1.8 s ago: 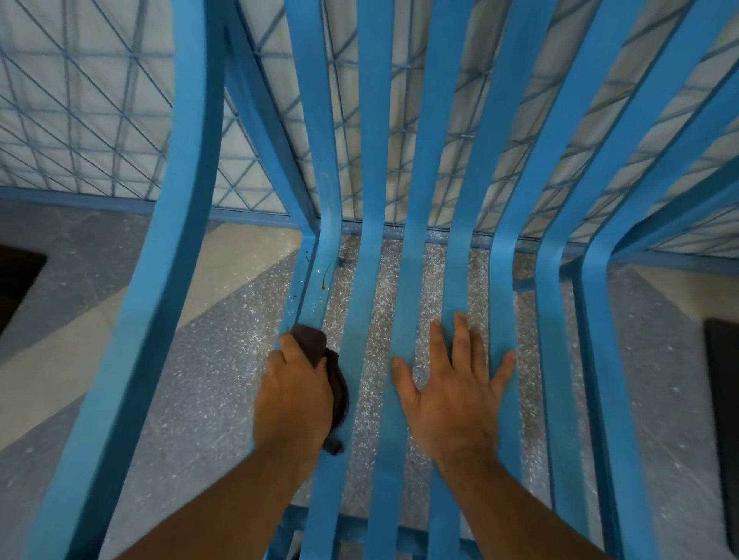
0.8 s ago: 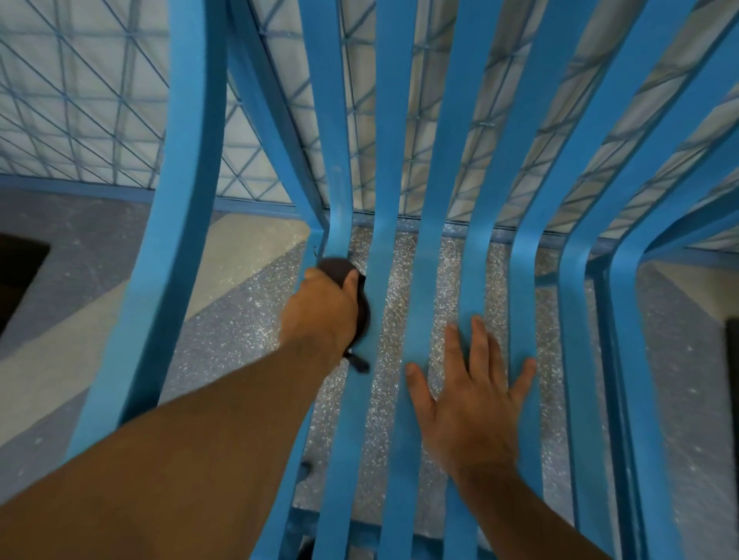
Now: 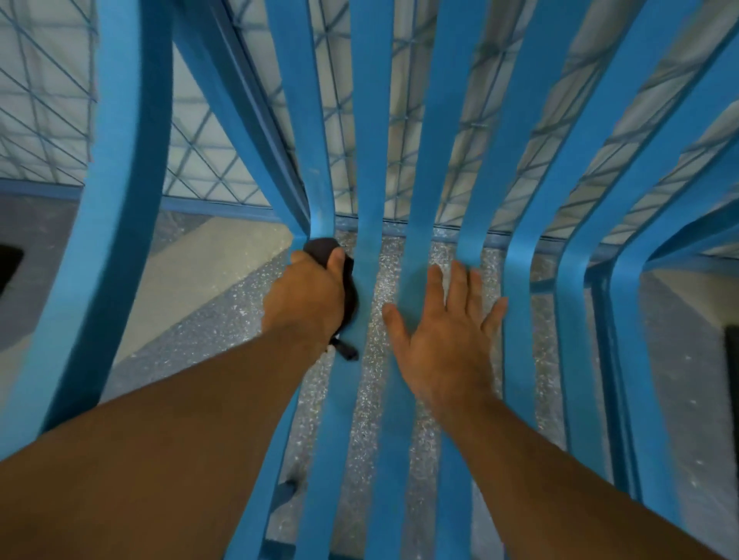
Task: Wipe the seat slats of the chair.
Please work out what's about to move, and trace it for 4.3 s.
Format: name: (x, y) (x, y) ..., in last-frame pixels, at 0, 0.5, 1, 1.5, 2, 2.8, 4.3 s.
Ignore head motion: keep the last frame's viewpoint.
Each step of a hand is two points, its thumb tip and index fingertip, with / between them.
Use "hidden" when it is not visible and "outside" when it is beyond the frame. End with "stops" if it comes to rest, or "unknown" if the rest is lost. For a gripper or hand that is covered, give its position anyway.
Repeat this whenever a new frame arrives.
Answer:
dark cleaning cloth: (336, 279) (340, 196) (332, 138) (343, 221) (348, 250) (340, 143) (263, 474)
left hand: (335, 246)/(310, 270) (332, 160)/(309, 170) (272, 111)/(286, 113) (306, 179)/(323, 205) (333, 206)/(318, 236) (294, 87)/(295, 103) (218, 497)/(232, 455)
right hand: (390, 302)/(438, 262) (385, 302)/(432, 267) (385, 301)/(433, 266) (385, 301)/(433, 265) (386, 302)/(434, 266) (384, 303)/(434, 265) (273, 476)/(294, 439)

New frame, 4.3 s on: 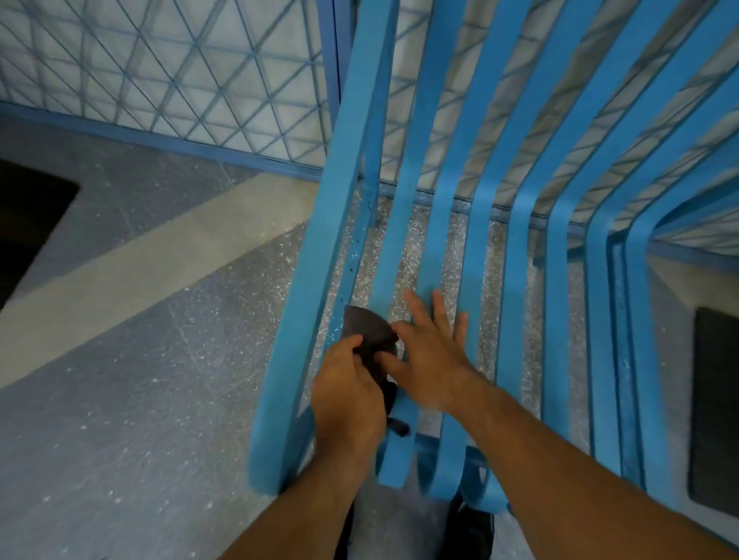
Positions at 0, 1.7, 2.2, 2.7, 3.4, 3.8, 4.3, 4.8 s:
dark cleaning cloth: (372, 346) (289, 362) (316, 357) (341, 352) (341, 341) (345, 338) (347, 323) (345, 318)
left hand: (349, 351)/(353, 329) (285, 351)/(291, 353) unknown
right hand: (377, 350)/(384, 332) (291, 389)/(286, 389) (392, 313)/(394, 312) (401, 311)/(427, 291) (402, 311)/(428, 289) (401, 311)/(428, 282) stops

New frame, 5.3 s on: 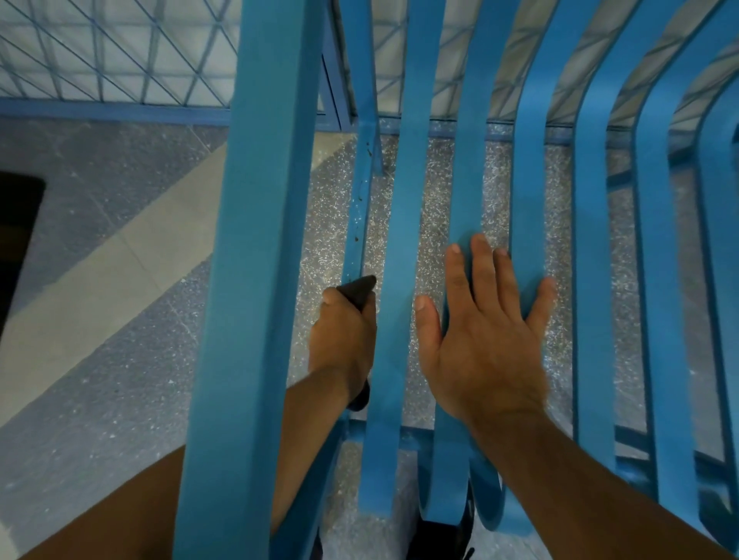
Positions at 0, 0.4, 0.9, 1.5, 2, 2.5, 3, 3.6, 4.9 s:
dark cleaning cloth: (358, 303) (353, 314) (356, 299) (360, 284) (362, 286) (357, 279) (360, 262) (364, 242) (371, 155)
left hand: (375, 292)/(356, 298) (372, 313)/(351, 313) (372, 290)/(357, 306) (372, 271)/(358, 290) (372, 274)/(361, 291) (367, 284)/(352, 289) (364, 263)/(363, 279) (377, 231)/(359, 257) (387, 159)/(362, 140)
right hand: (427, 296)/(461, 248) (424, 296)/(458, 247) (423, 297)/(460, 249) (424, 298)/(460, 250) (423, 298)/(459, 250) (423, 296)/(461, 250) (439, 200)/(488, 156) (444, 203)/(490, 162) (447, 206)/(491, 169)

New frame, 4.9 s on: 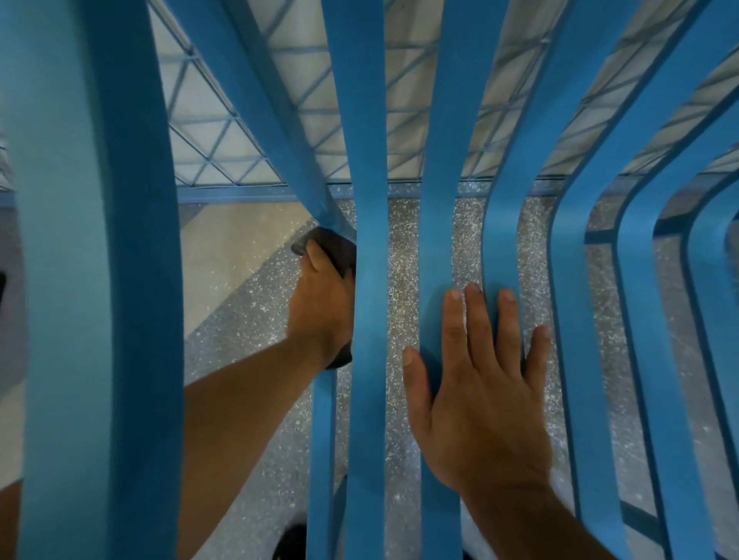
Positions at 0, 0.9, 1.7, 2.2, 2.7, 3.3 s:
dark cleaning cloth: (335, 260) (339, 265) (333, 257) (329, 464) (310, 557) outside
left hand: (351, 264)/(324, 244) (346, 222)/(341, 242) (350, 262)/(329, 242) (349, 458)/(328, 456) (305, 545)/outside outside
right hand: (415, 352)/(462, 295) (412, 352)/(461, 297) (413, 351)/(460, 295) (415, 351)/(459, 291) (419, 389)/(443, 329) outside

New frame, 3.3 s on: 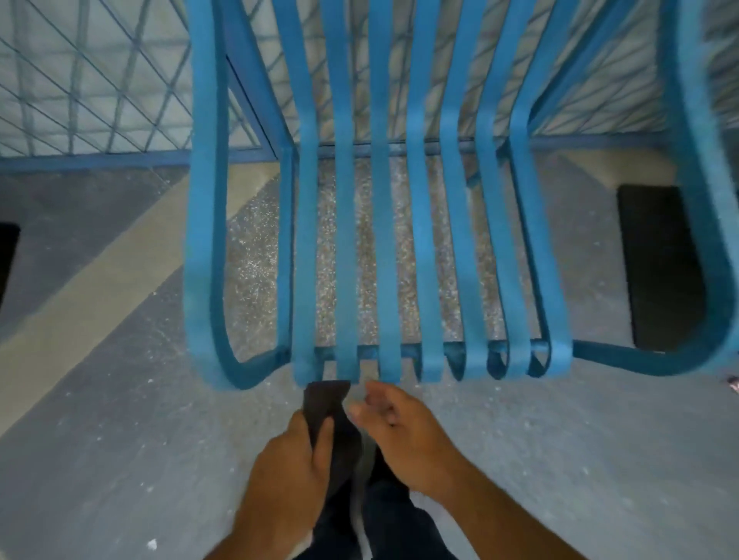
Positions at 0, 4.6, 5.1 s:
dark cleaning cloth: (331, 425) hidden (544, 280)
left hand: (326, 418)/(316, 423) (547, 205)/(522, 178) (542, 203)/(523, 179)

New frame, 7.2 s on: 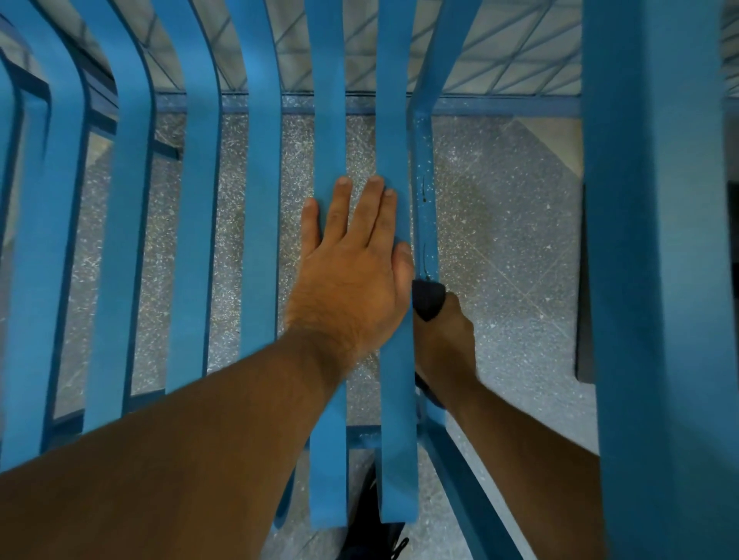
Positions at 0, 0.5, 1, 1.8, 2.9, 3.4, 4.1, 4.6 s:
dark cleaning cloth: (427, 306) (428, 311) (426, 299) (426, 239) (428, 286) (423, 168) (423, 177) (423, 147)
left hand: (400, 239)/(381, 187) (402, 239)/(382, 186) (402, 238)/(382, 187) (401, 240)/(379, 190) (397, 199)/(360, 145) (403, 188)/(344, 136) stops
right hand: (399, 296)/(413, 298) (415, 303)/(422, 312) (408, 295)/(435, 269) (398, 232)/(420, 240) (405, 287)/(434, 259) (398, 170)/(429, 161) (398, 180)/(419, 176) (404, 134)/(411, 170)

